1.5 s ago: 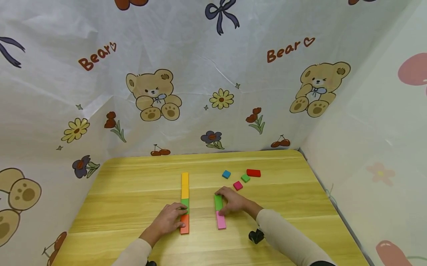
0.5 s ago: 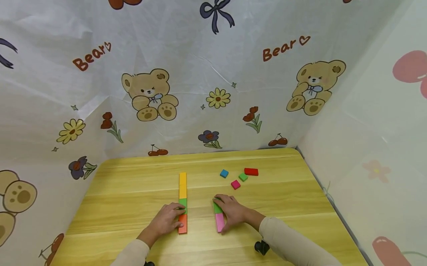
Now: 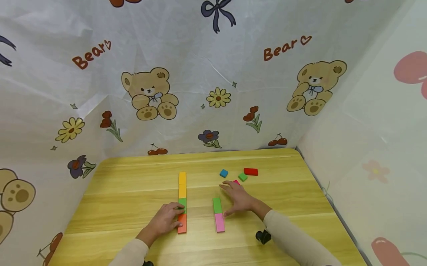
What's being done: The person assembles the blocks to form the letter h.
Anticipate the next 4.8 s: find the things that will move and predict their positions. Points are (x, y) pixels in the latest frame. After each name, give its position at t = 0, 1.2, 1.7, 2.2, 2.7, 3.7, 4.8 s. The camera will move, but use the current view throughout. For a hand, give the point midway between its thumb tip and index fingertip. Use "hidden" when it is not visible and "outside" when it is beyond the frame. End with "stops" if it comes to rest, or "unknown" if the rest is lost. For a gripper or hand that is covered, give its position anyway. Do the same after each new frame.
red rectangular block: (251, 171) (250, 171) (250, 170) (250, 170) (242, 175) (217, 185) (197, 193)
right hand: (224, 201) (255, 173) (254, 171) (253, 171) (244, 177) (220, 188) (200, 195)

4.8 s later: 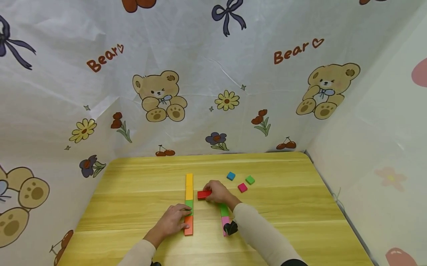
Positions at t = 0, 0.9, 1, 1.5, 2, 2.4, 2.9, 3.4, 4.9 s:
small blue square block: (231, 176) (231, 176) (231, 176) (231, 176) (231, 176) (231, 176) (231, 177) (231, 178) (216, 191)
right hand: (207, 197) (202, 198) (202, 198) (202, 198) (203, 197) (218, 187) (234, 179) (234, 179) (218, 193)

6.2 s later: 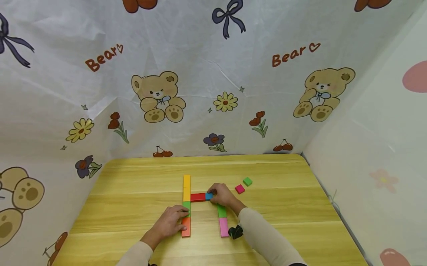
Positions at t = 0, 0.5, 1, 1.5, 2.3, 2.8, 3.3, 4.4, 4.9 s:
small magenta square block: (240, 189) (240, 189) (240, 189) (240, 190) (237, 191) (226, 192) (217, 195) stops
right hand: (211, 198) (215, 196) (238, 191) (242, 192) (239, 193) (227, 194) (219, 197) stops

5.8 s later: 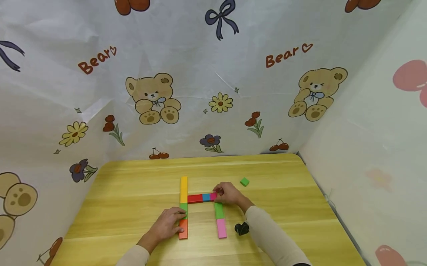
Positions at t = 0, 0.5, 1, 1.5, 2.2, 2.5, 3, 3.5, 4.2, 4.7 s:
small green square block: (245, 182) (245, 182) (245, 182) (243, 183) (226, 195) (224, 196) stops
right hand: (217, 196) (239, 185) (246, 182) (245, 184) (228, 196) (226, 198) (225, 197) (226, 195) (224, 195) (220, 224)

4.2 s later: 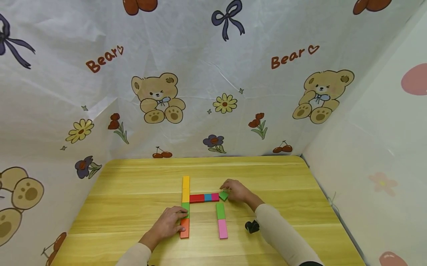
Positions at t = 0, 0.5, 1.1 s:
right hand: (227, 195) (222, 225) (225, 226)

